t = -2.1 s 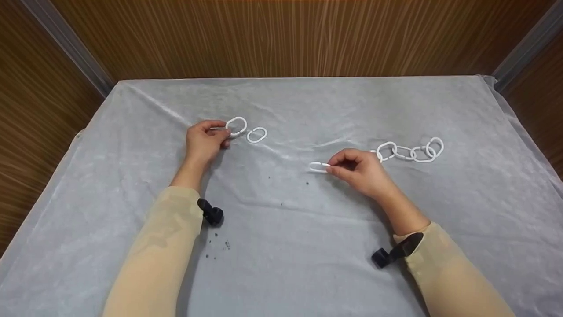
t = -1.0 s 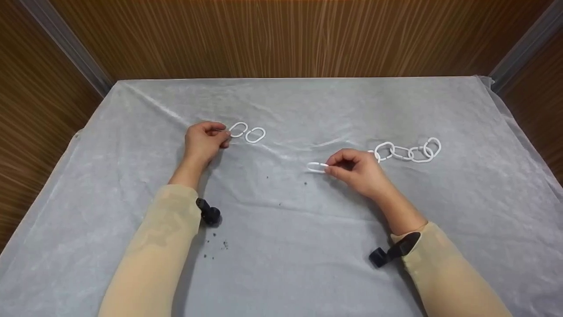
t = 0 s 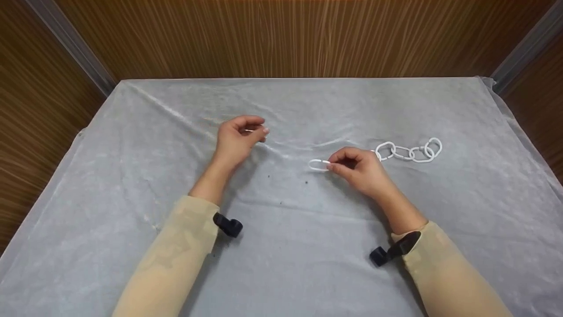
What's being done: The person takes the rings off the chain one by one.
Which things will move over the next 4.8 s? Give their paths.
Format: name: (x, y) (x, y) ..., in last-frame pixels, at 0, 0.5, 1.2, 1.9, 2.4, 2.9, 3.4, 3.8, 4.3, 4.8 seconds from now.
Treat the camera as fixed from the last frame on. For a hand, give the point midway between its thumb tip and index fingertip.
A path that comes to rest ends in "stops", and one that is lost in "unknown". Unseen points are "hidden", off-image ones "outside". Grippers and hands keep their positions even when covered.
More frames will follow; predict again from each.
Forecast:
white plastic C-ring: (320, 165) (321, 164) (320, 164) (320, 164) (319, 165) (317, 160) (315, 157) stops
left hand: (271, 125) (303, 140) (313, 155) (317, 163) (316, 163) (313, 159) (311, 157) stops
right hand: (333, 163) (333, 163) (334, 162) (334, 161) (334, 162) (338, 154) (344, 152) (345, 153) stops

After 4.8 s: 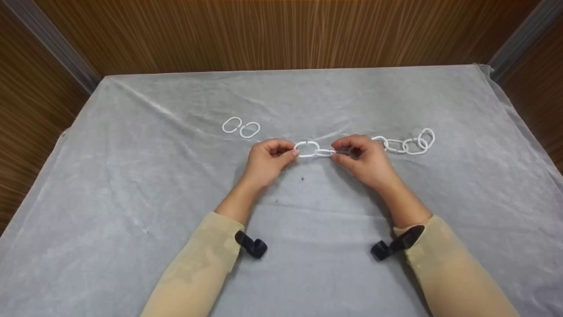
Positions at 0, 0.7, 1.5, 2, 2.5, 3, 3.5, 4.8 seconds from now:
white plastic C-ring: (306, 149) (307, 149) (307, 149) (306, 148) (309, 150) (313, 154) (317, 157) (320, 164)
left hand: (302, 150) (303, 149) (303, 150) (302, 149) (305, 150) (308, 150) (313, 151) (317, 156)

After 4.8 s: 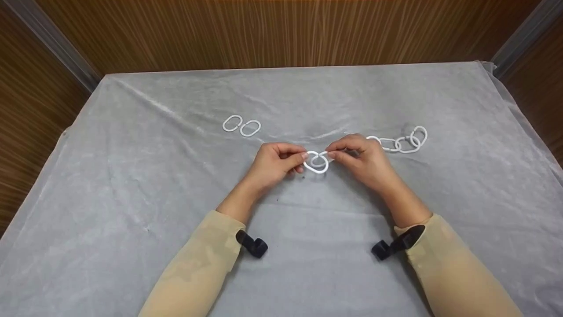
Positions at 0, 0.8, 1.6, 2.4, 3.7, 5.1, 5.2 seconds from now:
white plastic C-ring: (316, 162) (316, 163) (315, 164) (315, 165) (316, 164) (294, 127) (292, 125)
left hand: (313, 154) (313, 154) (312, 155) (312, 156) (312, 155) (289, 123) (288, 122)

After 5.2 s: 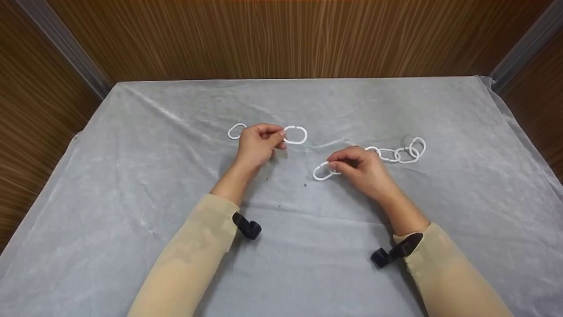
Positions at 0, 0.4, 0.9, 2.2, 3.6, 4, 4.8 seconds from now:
left hand: (291, 131) (289, 131) (289, 134) (288, 134) (308, 153) (313, 157) (318, 163)

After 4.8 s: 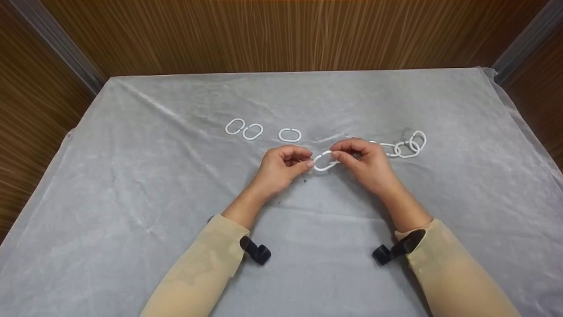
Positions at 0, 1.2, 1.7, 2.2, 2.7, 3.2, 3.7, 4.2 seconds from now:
white plastic C-ring: (325, 160) (322, 159) (320, 158) (317, 153) (314, 151) stops

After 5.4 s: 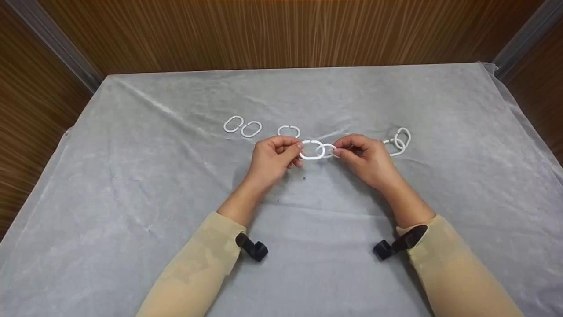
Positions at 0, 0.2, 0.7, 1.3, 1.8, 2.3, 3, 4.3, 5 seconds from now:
white plastic C-ring: (311, 150) (309, 150) (309, 155) (313, 161) (314, 163) (315, 164) (316, 164) (318, 168) (319, 169)
left hand: (308, 144) (305, 144) (306, 147) (310, 153) (311, 154) (314, 155) (315, 155) stops

